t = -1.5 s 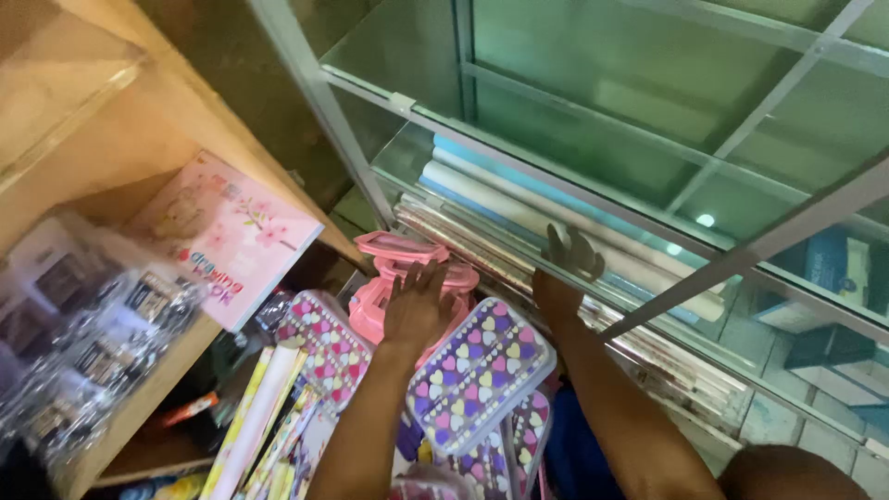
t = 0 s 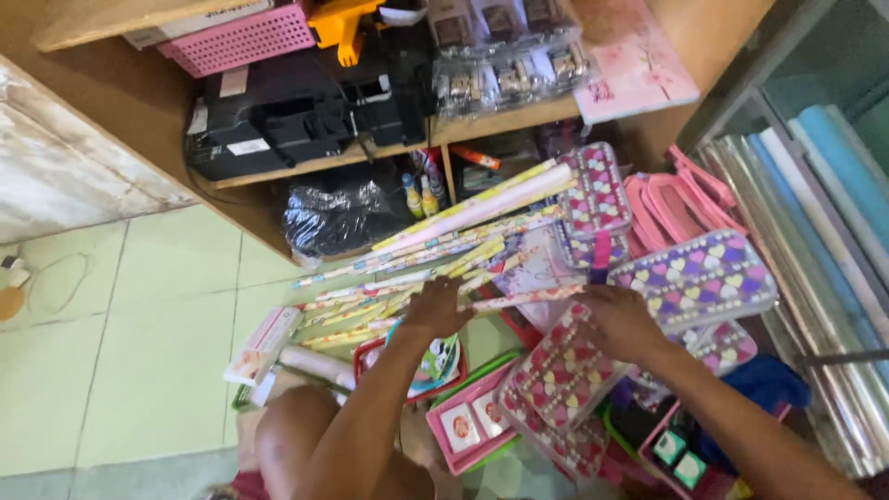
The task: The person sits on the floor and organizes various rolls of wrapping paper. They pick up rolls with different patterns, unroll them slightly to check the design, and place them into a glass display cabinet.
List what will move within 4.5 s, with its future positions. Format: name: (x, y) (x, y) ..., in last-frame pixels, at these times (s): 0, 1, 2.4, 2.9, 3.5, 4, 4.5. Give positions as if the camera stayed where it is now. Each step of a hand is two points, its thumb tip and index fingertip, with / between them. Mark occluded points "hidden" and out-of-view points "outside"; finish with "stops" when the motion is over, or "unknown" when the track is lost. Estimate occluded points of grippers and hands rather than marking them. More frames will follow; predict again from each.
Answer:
pale pink wrapping paper roll: (475, 212) (448, 230) (575, 293) (582, 311) (576, 310) (521, 303) (489, 296)
left hand: (473, 313)/(461, 278) (470, 238)/(456, 219) (540, 310)/(533, 282) (568, 334)/(563, 301) (577, 335)/(566, 298) (539, 321)/(548, 273) (563, 310)/(527, 290)
right hand: (580, 328)/(576, 295) (557, 203)/(570, 201) (630, 316)/(641, 287) (631, 332)/(628, 302) (620, 332)/(625, 300) (607, 331)/(617, 293) (624, 313)/(629, 290)

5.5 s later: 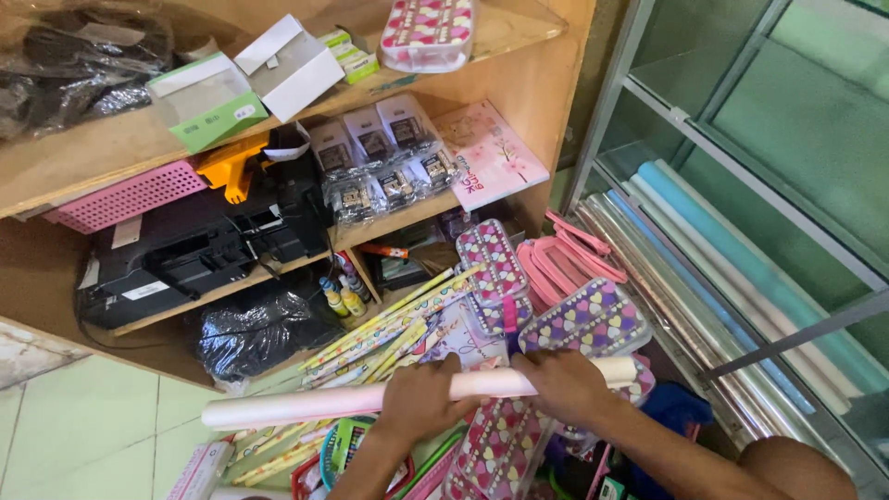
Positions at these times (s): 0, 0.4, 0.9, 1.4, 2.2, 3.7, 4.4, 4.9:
pale pink wrapping paper roll: (421, 394) (371, 355) (500, 342) (563, 311) (617, 289) (593, 298) (542, 336) (500, 327)
left hand: (482, 401)/(452, 373) (429, 358)/(420, 346) (441, 355)/(437, 342) (419, 364)/(409, 351) (471, 355)/(450, 333) (439, 334)/(429, 320) (462, 356)/(460, 326) (446, 356)/(436, 321)
right hand: (532, 399)/(518, 363) (549, 375)/(547, 350) (576, 343)/(573, 316) (569, 329)/(558, 292) (551, 332)/(533, 305) (540, 330)/(535, 290) (523, 353)/(511, 319) (557, 335)/(553, 304)

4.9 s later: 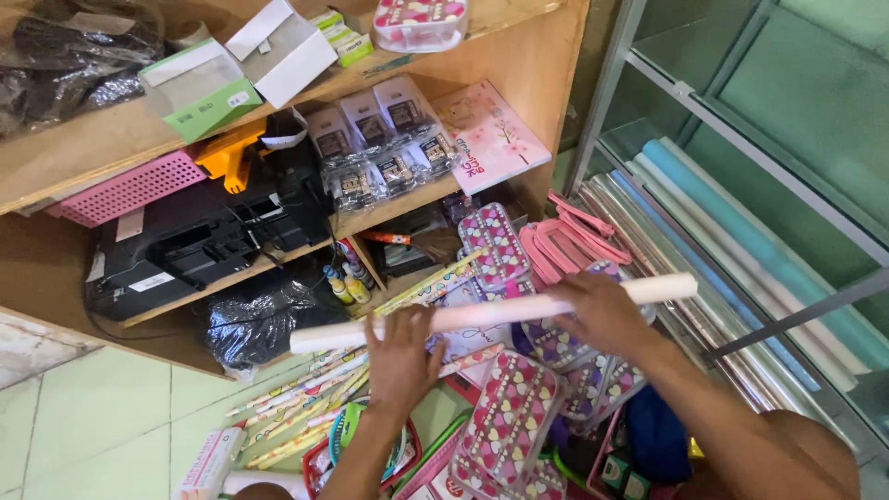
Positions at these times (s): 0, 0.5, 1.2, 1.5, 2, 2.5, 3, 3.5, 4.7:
pale pink wrapping paper roll: (496, 312) (426, 328) (408, 322) (423, 336) (460, 343) (470, 342) (457, 345) (469, 343) (436, 339)
left hand: (443, 342)/(431, 307) (449, 337)/(437, 307) (421, 336)/(408, 305) (426, 350)/(424, 318) (445, 360)/(437, 333) (461, 357)/(443, 335) (440, 361)/(429, 340) (466, 357)/(446, 345) (440, 350)/(433, 322)
right hand: (553, 320)/(549, 290) (546, 310)/(543, 288) (615, 275)/(611, 268) (533, 316)/(536, 275) (548, 332)/(535, 300) (520, 350)/(507, 312) (539, 341)/(531, 307) (526, 342)/(514, 310) (540, 329)/(531, 290)

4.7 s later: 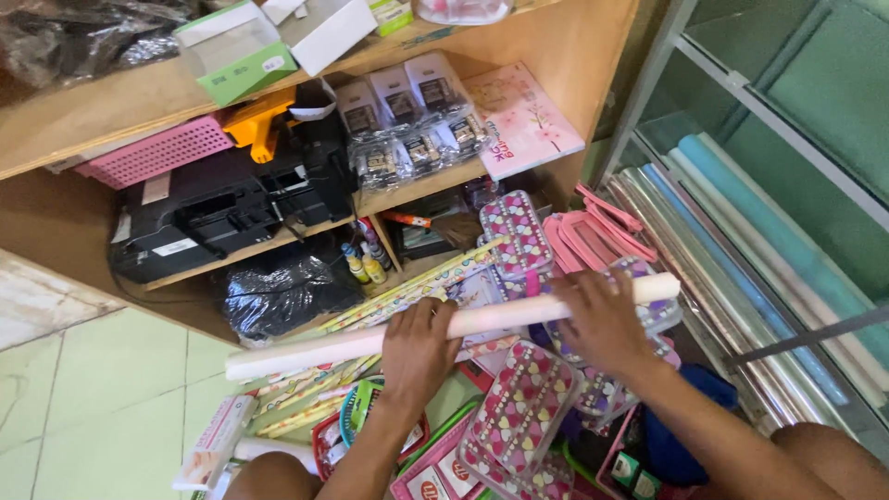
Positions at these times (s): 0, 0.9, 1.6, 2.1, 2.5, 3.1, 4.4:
pale pink wrapping paper roll: (454, 325) (407, 318) (477, 303) (496, 303) (505, 317) (501, 319) (532, 294)
left hand: (458, 336)/(453, 307) (428, 329)/(421, 299) (433, 331)/(413, 298) (411, 337)/(405, 306) (430, 347)/(401, 329) (432, 328)/(402, 343) (365, 282)/(371, 300)
right hand: (560, 320)/(554, 280) (592, 289)/(598, 233) (586, 306)/(575, 272) (594, 305)/(580, 270) (588, 299)/(585, 275) (567, 327)/(570, 285) (597, 316)/(600, 288)

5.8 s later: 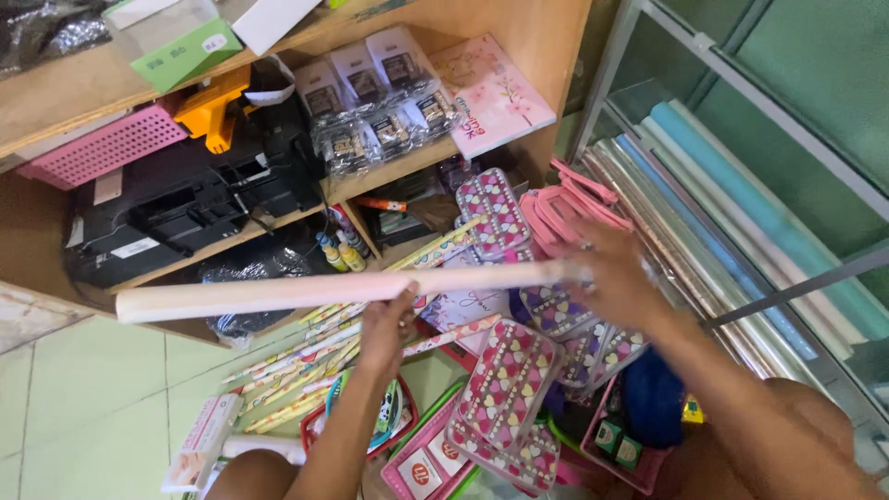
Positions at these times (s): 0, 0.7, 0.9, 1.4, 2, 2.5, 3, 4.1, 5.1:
pale pink wrapping paper roll: (354, 289) (487, 218) (526, 207) (593, 190) (667, 211) (735, 224) (744, 231) (765, 215) (743, 237)
left hand: (412, 286)/(410, 286) (463, 267)/(430, 224) (479, 225)/(481, 176) (548, 189)/(558, 161) (632, 202)/(647, 186) (641, 202)/(655, 175) (639, 198)/(651, 174) (631, 198)/(645, 173) (446, 324)/(448, 281)
right hand: (569, 286)/(548, 256) (590, 253)/(575, 217) (613, 246)/(600, 212) (646, 239)/(652, 206) (689, 269)/(708, 259) (696, 277)/(718, 271) (716, 268)/(734, 245) (716, 241)/(753, 216) (620, 296)/(624, 259)

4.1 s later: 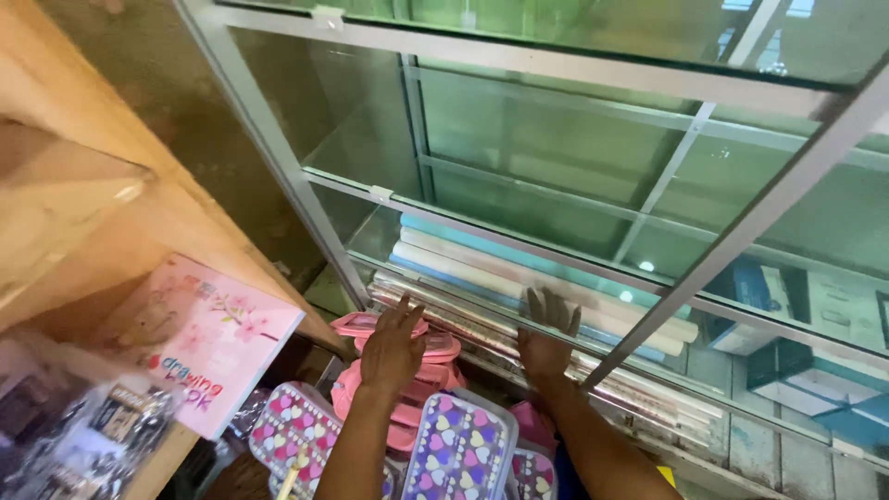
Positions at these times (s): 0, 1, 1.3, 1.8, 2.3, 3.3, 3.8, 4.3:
pale pink wrapping paper roll: (538, 292) (512, 406) stops
left hand: (423, 339)/(420, 308) outside outside outside outside outside outside outside
right hand: (521, 326)/(532, 290) outside/(434, 463) outside outside outside outside outside outside

